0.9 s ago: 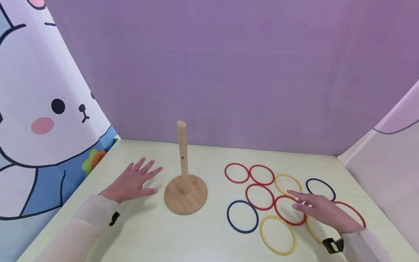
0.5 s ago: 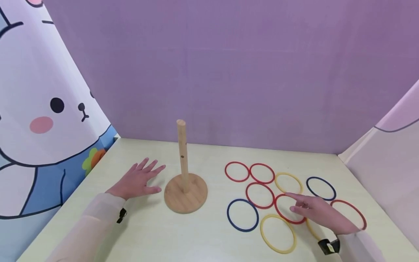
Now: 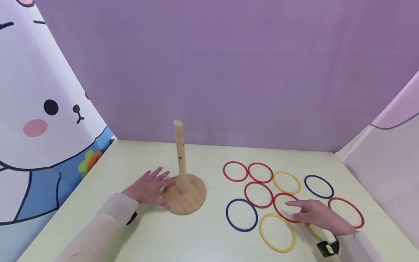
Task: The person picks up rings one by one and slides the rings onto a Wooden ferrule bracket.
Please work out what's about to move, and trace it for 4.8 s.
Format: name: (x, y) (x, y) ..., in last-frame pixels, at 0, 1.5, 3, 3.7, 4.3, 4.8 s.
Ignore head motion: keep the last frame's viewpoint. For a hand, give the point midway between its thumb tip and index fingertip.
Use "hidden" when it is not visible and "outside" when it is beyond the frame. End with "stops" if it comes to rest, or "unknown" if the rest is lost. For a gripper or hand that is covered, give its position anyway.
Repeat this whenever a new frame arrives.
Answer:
yellow plastic ring: (277, 233) (274, 234) (270, 221) (268, 199) (257, 177) (249, 155)
right hand: (288, 212) (277, 224) (276, 212) (276, 190) (266, 168) (262, 149)

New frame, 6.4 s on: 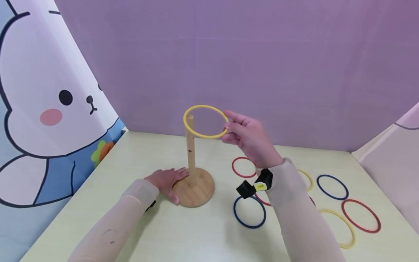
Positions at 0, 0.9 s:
yellow plastic ring: (206, 122) (197, 123)
right hand: (224, 117) (213, 118)

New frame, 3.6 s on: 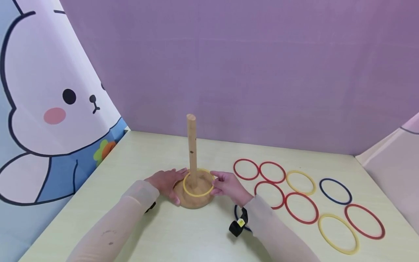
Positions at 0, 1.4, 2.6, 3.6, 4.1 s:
right hand: (210, 178) (208, 185) (239, 204) (236, 202) (239, 205)

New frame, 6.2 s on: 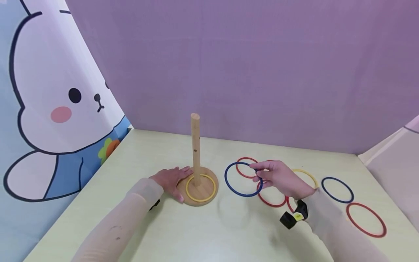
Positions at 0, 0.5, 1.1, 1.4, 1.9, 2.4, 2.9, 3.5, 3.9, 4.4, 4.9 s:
blue plastic ring: (244, 179) (243, 153) (238, 132) (226, 127) (207, 120) (199, 126) (199, 143) (198, 159) (196, 170) (198, 174) (198, 180)
right hand: (252, 171) (254, 147) (251, 127) (240, 121) (222, 115) (214, 121) (212, 137) (211, 153) (208, 166) (211, 171) (209, 175)

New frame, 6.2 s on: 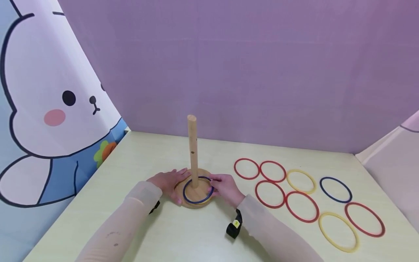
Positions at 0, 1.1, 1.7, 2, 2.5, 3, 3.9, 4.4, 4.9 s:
red plastic ring: (247, 169) (247, 169) (247, 169) (247, 169) (247, 169) (246, 169) (239, 179) (236, 181) (235, 185)
right hand: (208, 180) (208, 179) (220, 175) (239, 173) (254, 170) (253, 172) (246, 176) (245, 179) (243, 179)

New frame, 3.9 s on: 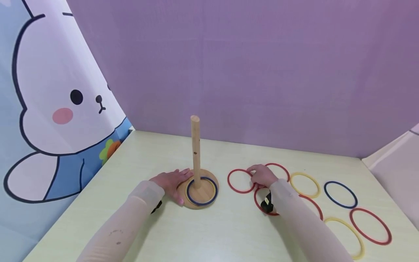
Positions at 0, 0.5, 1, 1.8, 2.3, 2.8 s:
red plastic ring: (242, 180) (239, 183) (238, 186) (239, 182) (243, 165) (234, 138)
right hand: (249, 177) (247, 181) (246, 181) (248, 175) (253, 157) (245, 133)

